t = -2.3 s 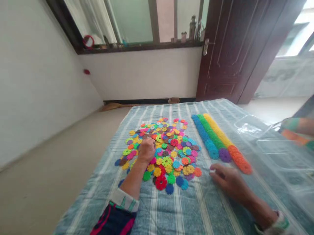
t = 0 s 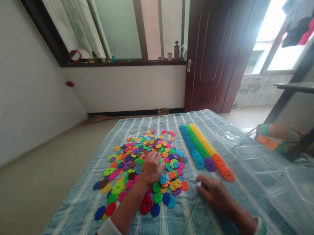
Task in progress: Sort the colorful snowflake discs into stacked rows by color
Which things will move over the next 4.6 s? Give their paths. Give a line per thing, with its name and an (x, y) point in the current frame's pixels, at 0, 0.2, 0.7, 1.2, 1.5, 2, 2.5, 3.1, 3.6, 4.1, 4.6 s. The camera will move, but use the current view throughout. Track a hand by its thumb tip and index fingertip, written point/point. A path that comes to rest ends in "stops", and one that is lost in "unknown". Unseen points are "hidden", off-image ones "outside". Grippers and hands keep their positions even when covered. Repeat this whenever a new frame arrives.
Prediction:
large red snowflake disc: hidden hidden hidden hidden hidden hidden (158, 142) (123, 159) stops
left hand: (163, 163)/(162, 158) (171, 160)/(170, 153) (159, 168)/(158, 158) (161, 150)/(161, 151) (165, 147)/(162, 147) (162, 148)/(162, 151) (155, 142)/(155, 146) (118, 160)/(121, 162) (115, 162)/(119, 164) stops
right hand: (198, 187)/(196, 185) (199, 187)/(196, 186) (199, 188)/(196, 187) (199, 188)/(196, 187) (199, 189)/(196, 187) (199, 188)/(195, 185) (199, 189)/(196, 187) (169, 198)/(170, 206) (157, 166)/(157, 167) (166, 157)/(164, 157) (167, 165)/(167, 168)

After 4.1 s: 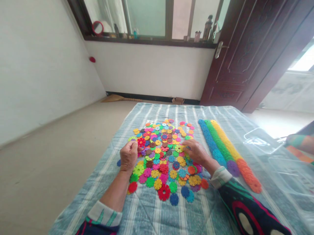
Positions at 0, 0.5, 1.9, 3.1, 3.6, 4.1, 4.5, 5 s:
large lime green snowflake disc: hidden hidden hidden hidden (154, 140) (154, 140) (154, 140) (163, 141)
right hand: (184, 147)/(181, 147) (184, 155)/(184, 158) (145, 166)/(146, 159) (149, 150)/(152, 145) (155, 152)/(157, 147) (155, 145)/(158, 145) (157, 142)/(156, 144) (155, 142)/(155, 144)

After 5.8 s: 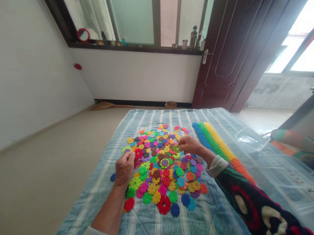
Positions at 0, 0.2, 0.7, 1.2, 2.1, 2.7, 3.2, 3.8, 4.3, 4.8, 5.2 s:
large lime green snowflake disc: (177, 149) (192, 151) (218, 166) (219, 168) (219, 168) (219, 168) hidden hidden hidden hidden hidden
large lime green snowflake disc: hidden hidden hidden hidden hidden (197, 153) (219, 168) (220, 171) (220, 171) (220, 171) hidden
large lime green snowflake disc: (165, 163) (165, 163) (165, 163) (165, 163) (165, 163) (165, 163) (165, 163) (165, 163) (163, 162) (162, 158) (184, 156)
right hand: (180, 148)/(179, 150) (195, 151)/(193, 152) (221, 162)/(216, 164) (220, 163)/(215, 162) (178, 156)/(179, 156) (198, 150)/(198, 154) (223, 164)/(221, 168) (205, 160)/(203, 162) (167, 164)/(161, 159) (165, 163)/(168, 163) (182, 155)/(185, 157)

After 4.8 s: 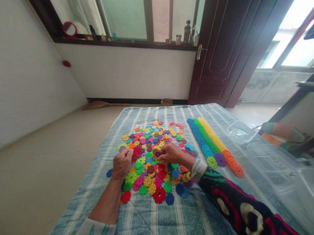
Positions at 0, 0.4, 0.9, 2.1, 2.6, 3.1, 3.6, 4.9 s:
large red snowflake disc: (137, 151) (137, 151) (137, 150) (138, 150) (138, 150) (138, 150) (138, 150) (188, 170)
large lime green snowflake disc: (158, 153) (178, 150) (213, 160) hidden hidden (213, 162) hidden hidden
large lime green snowflake disc: hidden hidden hidden hidden (184, 159) (185, 151) (213, 161) (214, 163)
left hand: (132, 151)/(133, 154) (132, 150)/(133, 153) (132, 150)/(132, 151) (133, 149)/(134, 153) (133, 149)/(133, 153) (133, 149)/(134, 152) (133, 150)/(134, 151) (183, 168)/(184, 177)
right hand: (160, 158)/(163, 158) (177, 150)/(179, 152) (217, 159)/(215, 160) (188, 159)/(181, 156) (187, 162)/(182, 161) (190, 152)/(190, 152) (219, 160)/(218, 161) (188, 173)/(188, 174)

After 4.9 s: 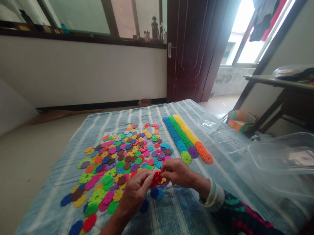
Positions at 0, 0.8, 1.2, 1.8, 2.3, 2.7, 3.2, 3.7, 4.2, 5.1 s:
large red snowflake disc: (156, 177) (195, 153) (195, 154) (195, 155) (195, 156) (195, 157) (195, 157) (195, 157) (195, 157) hidden
large red snowflake disc: (131, 210) (131, 210) (131, 210) (131, 210) (131, 210) (131, 210) (131, 210) (132, 212) (163, 187) (195, 153)
left hand: (154, 175)/(156, 184) (165, 187)/(168, 191) (168, 188)/(171, 192) (189, 172)/(183, 160) (191, 177)/(190, 167) (176, 182)/(179, 177) (127, 211)/(129, 212) (127, 216)/(132, 212) (160, 190)/(156, 196) (170, 184)/(171, 191)
right hand: (162, 177)/(162, 179) (199, 151)/(199, 154) (198, 150)/(197, 153) (192, 158)/(192, 161) (192, 162)/(195, 166) (185, 173)/(189, 178) (179, 184)/(183, 189) (179, 182)/(182, 187) (169, 192)/(165, 189) (198, 153)/(197, 156)

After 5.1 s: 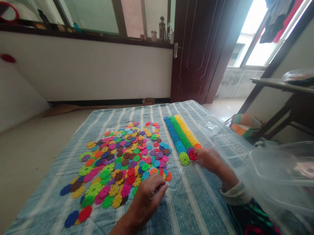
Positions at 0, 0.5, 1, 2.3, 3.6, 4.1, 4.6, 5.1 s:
large red snowflake disc: hidden hidden hidden hidden (173, 168) (193, 156) (194, 158) (194, 160)
left hand: (166, 184)/(165, 191) (161, 193)/(168, 185) (162, 184)/(163, 176) (140, 152)/(141, 151) (171, 169)/(170, 175) (169, 171)/(170, 175) (166, 169)/(166, 173) (129, 150)/(131, 154)
right hand: (197, 155)/(195, 158) (194, 159)/(195, 162) (174, 181)/(175, 185) (171, 181)/(170, 184) (175, 168)/(174, 171) (197, 157)/(197, 161) (198, 157)/(197, 157) (178, 178)/(179, 183)

